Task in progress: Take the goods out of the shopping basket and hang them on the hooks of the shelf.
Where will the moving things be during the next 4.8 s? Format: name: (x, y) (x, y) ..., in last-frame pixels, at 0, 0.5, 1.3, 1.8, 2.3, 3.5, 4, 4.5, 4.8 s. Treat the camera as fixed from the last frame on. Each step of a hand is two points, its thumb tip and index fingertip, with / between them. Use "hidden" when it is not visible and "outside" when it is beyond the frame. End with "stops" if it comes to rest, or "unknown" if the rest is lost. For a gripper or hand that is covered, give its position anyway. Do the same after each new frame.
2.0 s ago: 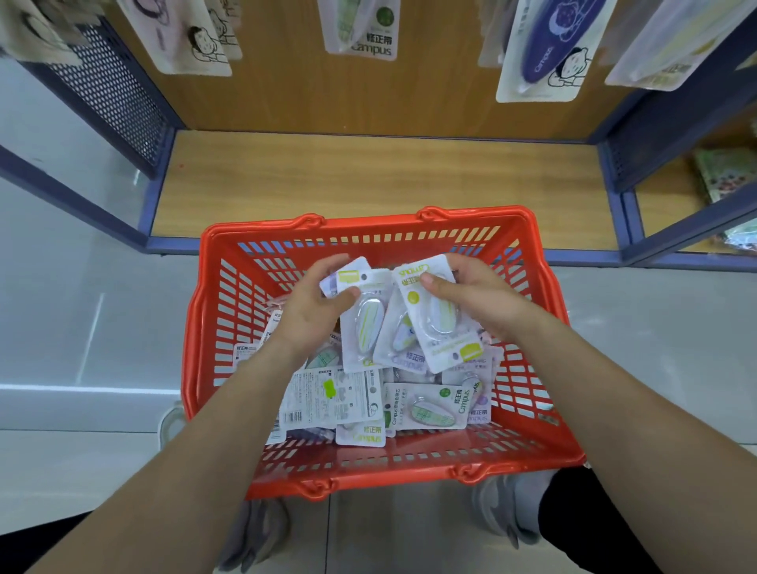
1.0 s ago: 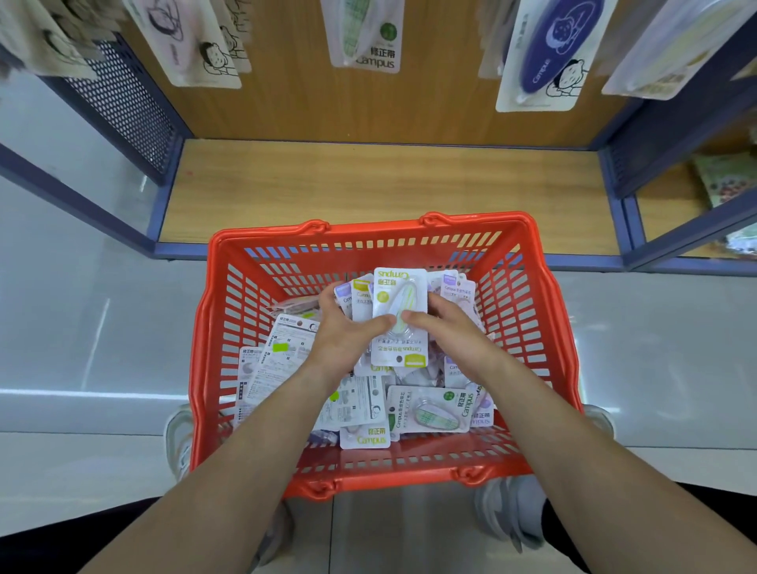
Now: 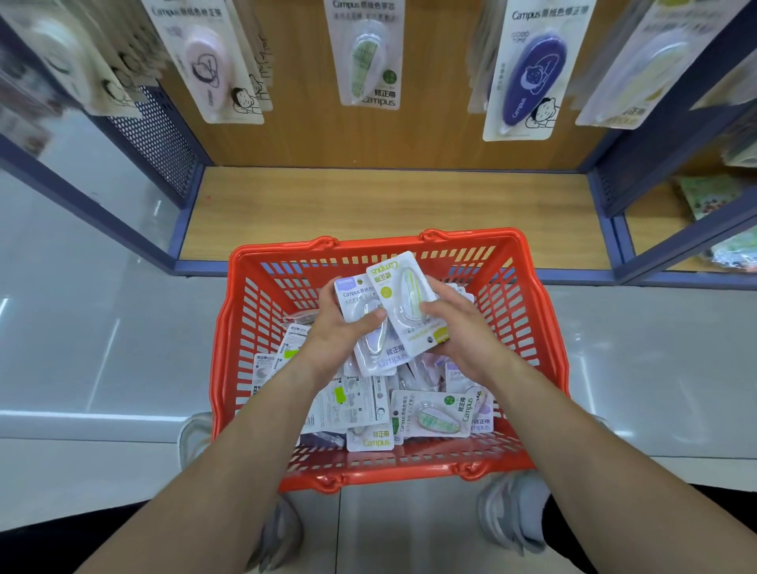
yellow correction tape pack: (408, 303) (473, 303) (712, 311) outside outside outside stops
purple correction tape pack: (371, 328) (323, 258) (410, 256) (432, 213) (449, 211) (333, 188) (428, 4) hidden hidden
left hand: (382, 316)/(351, 283) (350, 253)/(297, 188) (474, 256)/(395, 176) (495, 191)/(415, 118) (502, 200)/(451, 124) (350, 161)/(291, 107) (314, 85)/outside unknown
right hand: (421, 307)/(409, 278) (468, 287)/(468, 257) (529, 226)/(537, 146) (643, 136)/(634, 141) (711, 80)/(712, 85) (328, 236)/(342, 187) (415, 41)/(452, 26) unknown

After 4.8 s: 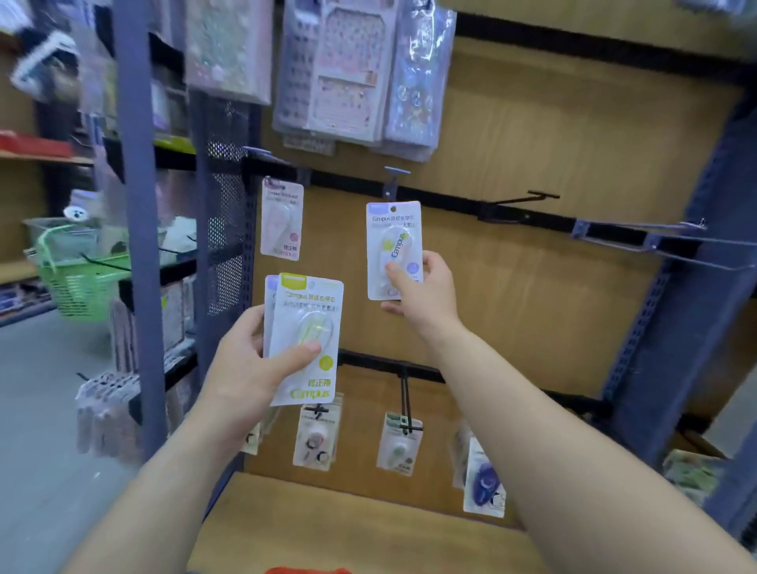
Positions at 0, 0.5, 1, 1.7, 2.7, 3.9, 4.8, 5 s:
purple correction tape pack: (394, 250) (388, 234) (391, 237) (368, 238) stops
yellow correction tape pack: (306, 338) (291, 336) (289, 348) (404, 460) (561, 497) (536, 499) stops
purple correction tape pack: (271, 314) (255, 316) (254, 330) (363, 454) (462, 502) (418, 442) (380, 234) (376, 235)
left hand: (317, 347)/(299, 313) (304, 344)/(288, 316) (303, 356)/(286, 331) (383, 470)/(386, 441) (467, 515)/(468, 487) (392, 446)/(395, 430) (291, 348)/(285, 319) (284, 349)/(280, 322)
right hand: (390, 263)/(400, 259) (381, 242)/(398, 236) (381, 262)/(410, 258) (407, 460)/(413, 453) (564, 494)/(564, 484) (426, 440)/(432, 429) (389, 229)/(398, 224) (385, 227)/(395, 225)

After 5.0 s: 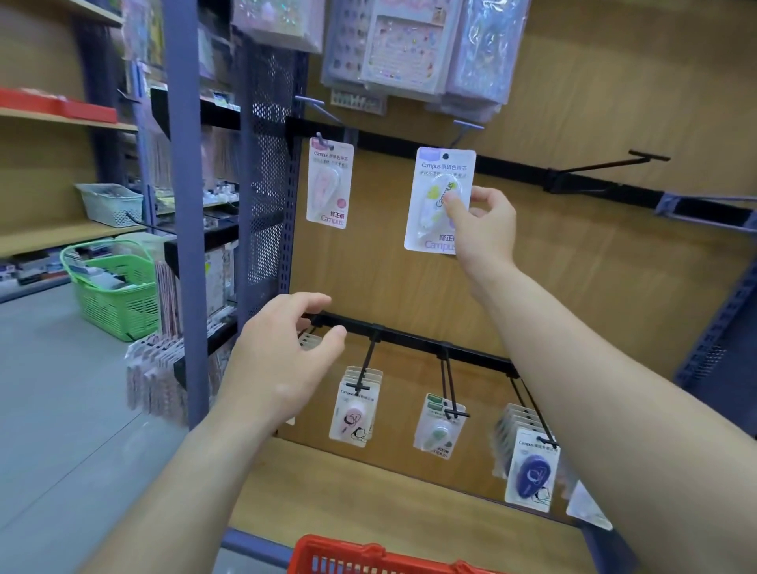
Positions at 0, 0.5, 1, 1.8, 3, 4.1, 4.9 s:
purple correction tape pack: (440, 201) (438, 199) (443, 204) (439, 220) stops
left hand: (337, 323)/(332, 293) (339, 324)/(333, 298) (335, 324)/(330, 297) (392, 522)/(381, 484) outside outside outside
right hand: (449, 193)/(460, 191) (448, 193)/(458, 191) (455, 193)/(464, 194) (449, 520)/(460, 506) outside outside outside

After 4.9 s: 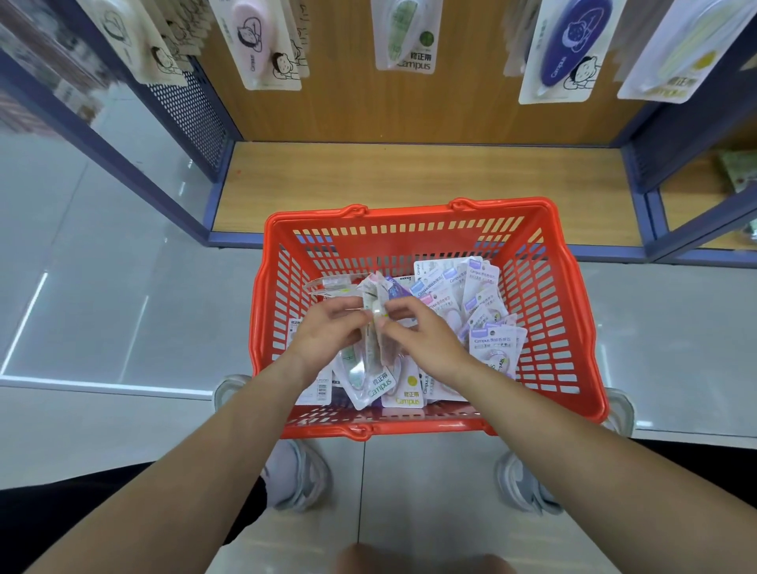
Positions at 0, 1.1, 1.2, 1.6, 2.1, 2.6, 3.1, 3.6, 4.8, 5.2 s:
yellow correction tape pack: (406, 386) (406, 386) (406, 386) (406, 386) (406, 386) (394, 367) (409, 295) (476, 149) (733, 33) (720, 9)
cream cartoon correction tape pack: (381, 331) (411, 318) (410, 320) (406, 318) (377, 318) (333, 330) (302, 283) (263, 166) (604, 26) (594, 33)
cream cartoon correction tape pack: (370, 343) (385, 290) (372, 292) (370, 301) (343, 292) hidden hidden hidden hidden hidden
green correction tape pack: (360, 372) (363, 335) (364, 334) (362, 321) (336, 295) (303, 300) (271, 228) hidden hidden hidden
left hand: (371, 314)/(370, 304) (367, 322)/(349, 294) (373, 316)/(354, 289) (374, 308)/(359, 284) (389, 314)/(359, 284) (346, 320)/(316, 297) (336, 260)/(290, 223) (341, 126)/(297, 61) (557, 70)/(517, 19) (558, 72)/(517, 20)
right hand: (376, 318)/(381, 305) (413, 320)/(415, 307) (414, 322)/(413, 308) (405, 319)/(402, 302) (380, 324)/(384, 294) (391, 367)/(407, 347) (412, 282)/(418, 280) (450, 111)/(450, 109) (731, 47)/(733, 18) (730, 14)/outside

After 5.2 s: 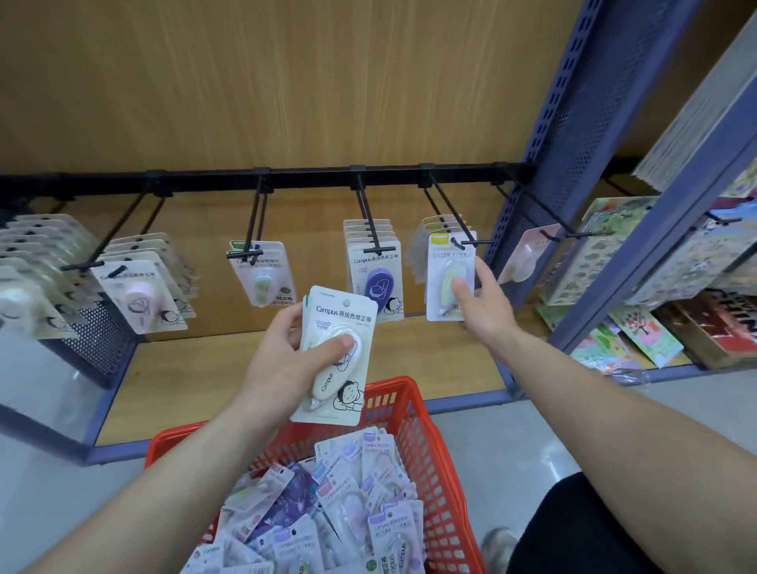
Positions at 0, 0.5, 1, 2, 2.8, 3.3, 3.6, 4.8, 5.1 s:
cream cartoon correction tape pack: (334, 356) (322, 363) (329, 336) outside outside outside outside hidden hidden
cream cartoon correction tape pack: hidden hidden (283, 339) outside outside outside outside (13, 318) (35, 306)
left hand: (349, 340)/(324, 304) (340, 344)/(313, 308) (310, 336)/(298, 305) outside outside outside outside outside outside
right hand: (458, 278)/(454, 256) (347, 355)/(348, 338) (341, 331)/(356, 317) (51, 352)/(72, 347) (5, 306)/(44, 309) outside outside outside/(18, 314) (17, 308)/(51, 310)

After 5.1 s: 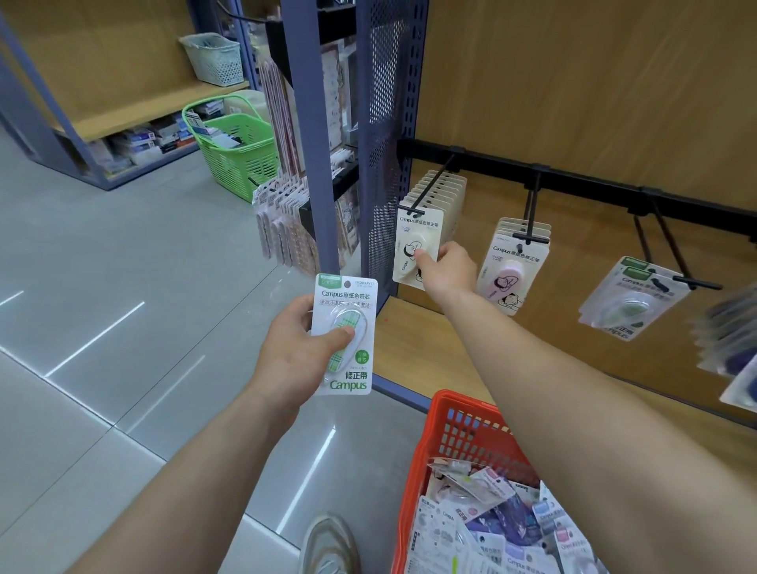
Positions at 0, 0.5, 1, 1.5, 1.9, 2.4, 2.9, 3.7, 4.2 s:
green correction tape pack: (343, 335) (397, 336) (553, 338) (586, 316) (581, 320) (599, 295) stops
purple correction tape pack: hidden outside outside outside outside outside outside outside (613, 542)
left hand: (349, 328)/(343, 302) (411, 344)/(406, 318) (617, 352)/(598, 323) (656, 318)/(652, 294) (646, 317)/(646, 296) (622, 336)/(578, 305) (512, 571)/(499, 542) (501, 560)/(499, 537) outside
right hand: (421, 247)/(430, 256) (465, 344)/(478, 349) (712, 415)/(717, 416) (730, 407)/(734, 405) (704, 407)/(709, 403) (691, 453)/(698, 446) outside (543, 564)/(556, 569) (638, 529)/(643, 527)

